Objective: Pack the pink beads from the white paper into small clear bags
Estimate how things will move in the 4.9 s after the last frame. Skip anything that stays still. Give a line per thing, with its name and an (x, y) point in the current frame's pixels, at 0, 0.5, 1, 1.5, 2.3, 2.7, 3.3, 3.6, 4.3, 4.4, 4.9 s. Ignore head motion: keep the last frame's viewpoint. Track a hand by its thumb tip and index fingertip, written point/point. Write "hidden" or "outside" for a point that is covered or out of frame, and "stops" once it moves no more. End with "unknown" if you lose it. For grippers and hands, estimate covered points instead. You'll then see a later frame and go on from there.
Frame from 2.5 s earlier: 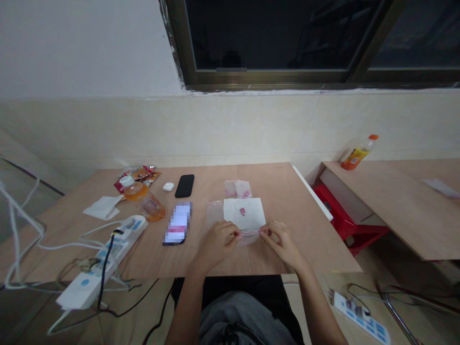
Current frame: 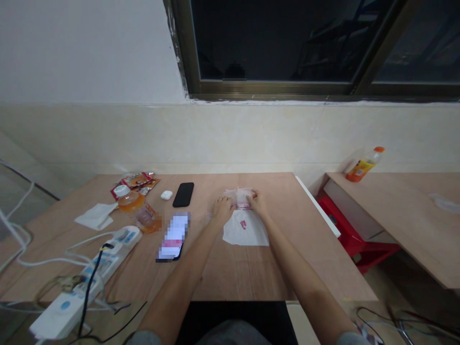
small clear zip bag: (241, 200) (233, 198) (230, 222) (234, 229) (241, 231) (237, 230) (233, 231) stops
left hand: (234, 206)/(233, 204) (220, 197)/(222, 199) (221, 219)/(219, 216) (237, 225)/(237, 230) (241, 230)/(240, 234) (224, 222)/(229, 221) (232, 225)/(230, 220) (236, 231)/(231, 225) stops
right hand: (248, 195)/(249, 192) (252, 198)/(251, 197) (245, 221)/(243, 227) (239, 229)/(239, 235) (246, 225)/(243, 225) (252, 224)/(249, 227) unknown

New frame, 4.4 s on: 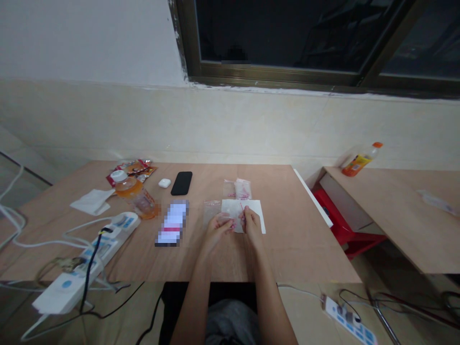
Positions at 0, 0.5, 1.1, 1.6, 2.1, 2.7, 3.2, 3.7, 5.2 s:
small clear zip bag: (233, 219) (230, 220) (232, 218) (231, 220) (230, 224) (233, 208) (231, 190) (232, 185) (229, 189)
left hand: (234, 222)/(230, 216) (234, 222)/(231, 216) (233, 218)/(229, 212) (228, 216)/(228, 211) (231, 209)/(228, 214) (238, 201)/(234, 204) (234, 181)/(231, 183) (228, 176)/(227, 180) (231, 189)/(229, 183)
right hand: (247, 207)/(244, 220) (242, 211)/(240, 224) (253, 206)/(249, 218) (243, 210)/(245, 220) (241, 214)/(242, 223) (236, 200)/(235, 206) (234, 180)/(235, 185) (240, 176)/(240, 179) (238, 205)/(240, 208)

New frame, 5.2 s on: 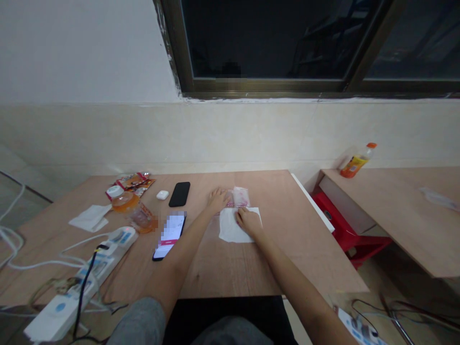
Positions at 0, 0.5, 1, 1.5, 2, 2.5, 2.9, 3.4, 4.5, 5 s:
small clear zip bag: hidden (210, 221) (211, 221) (214, 220) (227, 223) (229, 226) stops
left hand: (229, 198)/(227, 191) (209, 216)/(205, 209) (216, 223)/(208, 212) (217, 222)/(209, 210) (232, 225)/(227, 211) (236, 230)/(232, 216) stops
right hand: (236, 213)/(239, 216) (243, 212)/(243, 214) (248, 220)/(247, 218) (247, 224)/(245, 219) (250, 225)/(250, 222) (250, 226)/(249, 225) (248, 224)/(248, 224) (242, 222)/(240, 223) (245, 220)/(245, 222) (245, 220)/(244, 219)

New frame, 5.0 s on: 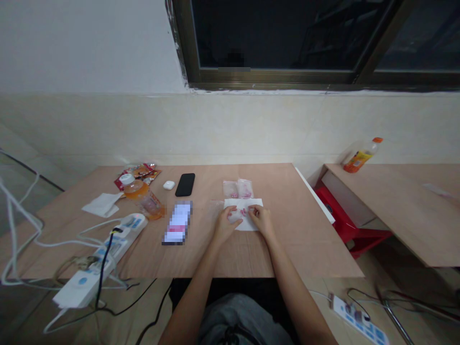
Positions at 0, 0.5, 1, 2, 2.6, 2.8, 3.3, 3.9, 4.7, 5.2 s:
left hand: (240, 220)/(236, 207) (240, 220)/(236, 208) (240, 220)/(236, 207) (239, 220)/(235, 207) (239, 221)/(235, 207) (239, 221)/(235, 206) (239, 220)/(233, 206) (239, 220)/(234, 206) (239, 220)/(235, 208) (235, 213)/(235, 213)
right hand: (248, 211)/(247, 209) (252, 211)/(249, 209) (246, 210)/(245, 211) (246, 214)/(245, 213) (245, 211)/(244, 214) (244, 212)/(243, 216) (246, 217)/(246, 215) (248, 213)/(246, 214) (243, 218)/(243, 219) (248, 213)/(247, 207)

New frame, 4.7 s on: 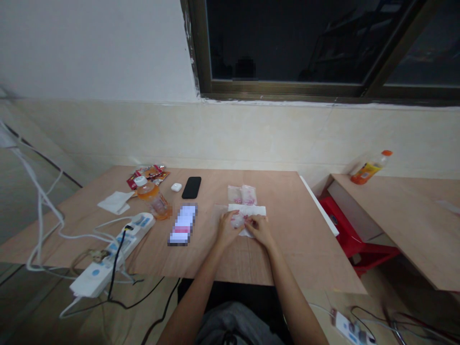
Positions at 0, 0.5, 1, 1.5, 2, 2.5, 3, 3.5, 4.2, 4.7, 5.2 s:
small clear zip bag: (239, 222) (241, 223) (241, 224) (241, 230) (241, 233) (244, 228) (241, 217) (230, 194) (233, 193) stops
left hand: (242, 225)/(239, 213) (238, 218)/(238, 218) (239, 218)/(239, 222) (243, 223)/(242, 223) (244, 222)/(243, 223) (242, 220)/(243, 221) (234, 211)/(235, 214) (222, 187)/(223, 186) (233, 192)/(232, 181) (240, 199)/(241, 194) (226, 204)/(220, 197)
right hand: (246, 223)/(246, 224) (251, 219)/(250, 213) (250, 220)/(251, 212) (248, 223)/(247, 213) (246, 221)/(246, 213) (249, 219)/(250, 211) (251, 214)/(254, 208) (250, 214)/(248, 215) (250, 215)/(247, 218) stops

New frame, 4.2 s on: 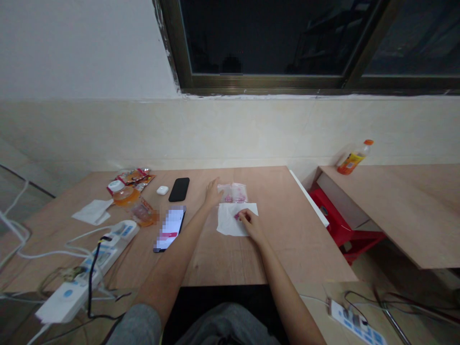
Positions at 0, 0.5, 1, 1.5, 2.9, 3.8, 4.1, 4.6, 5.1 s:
small clear zip bag: hidden hidden (211, 208) (211, 211) (226, 218) stops
left hand: (223, 191)/(221, 181) (231, 198)/(231, 193) (216, 204)/(209, 197) (213, 214)/(209, 204) (232, 225)/(228, 210) stops

